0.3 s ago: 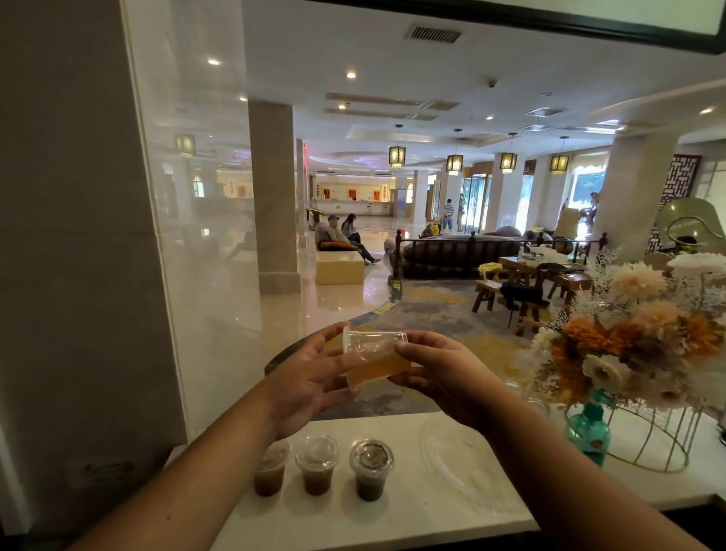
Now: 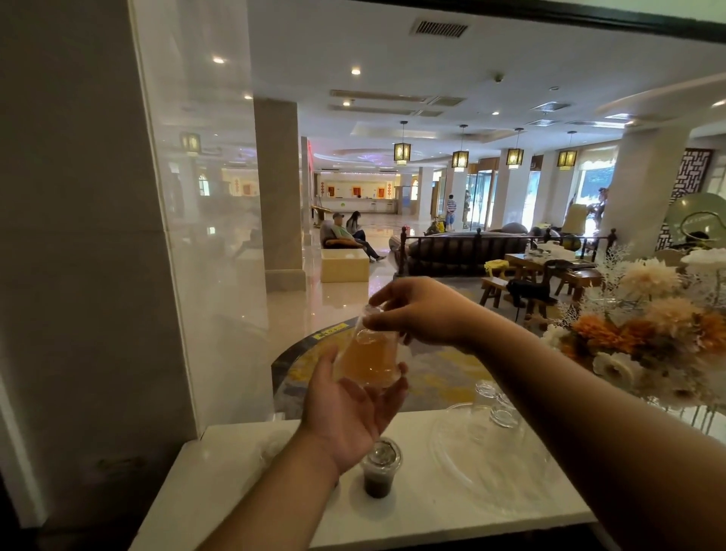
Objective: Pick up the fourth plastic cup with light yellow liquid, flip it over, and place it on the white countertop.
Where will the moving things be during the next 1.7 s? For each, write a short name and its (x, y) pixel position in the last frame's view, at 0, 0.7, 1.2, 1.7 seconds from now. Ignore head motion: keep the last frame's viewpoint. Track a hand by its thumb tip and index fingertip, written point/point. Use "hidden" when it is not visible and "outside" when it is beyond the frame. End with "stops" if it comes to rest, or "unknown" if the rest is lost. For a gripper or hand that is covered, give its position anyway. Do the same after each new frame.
clear plastic cup with light yellow liquid: (370, 350) (370, 344) (373, 340) (404, 347)
left hand: (346, 342)/(393, 359) (345, 338)/(393, 358) (402, 318)/(381, 270) (430, 333)/(413, 291)
right hand: (364, 317)/(370, 304) (365, 312)/(367, 296) (392, 353)/(383, 345) (423, 361)/(411, 359)

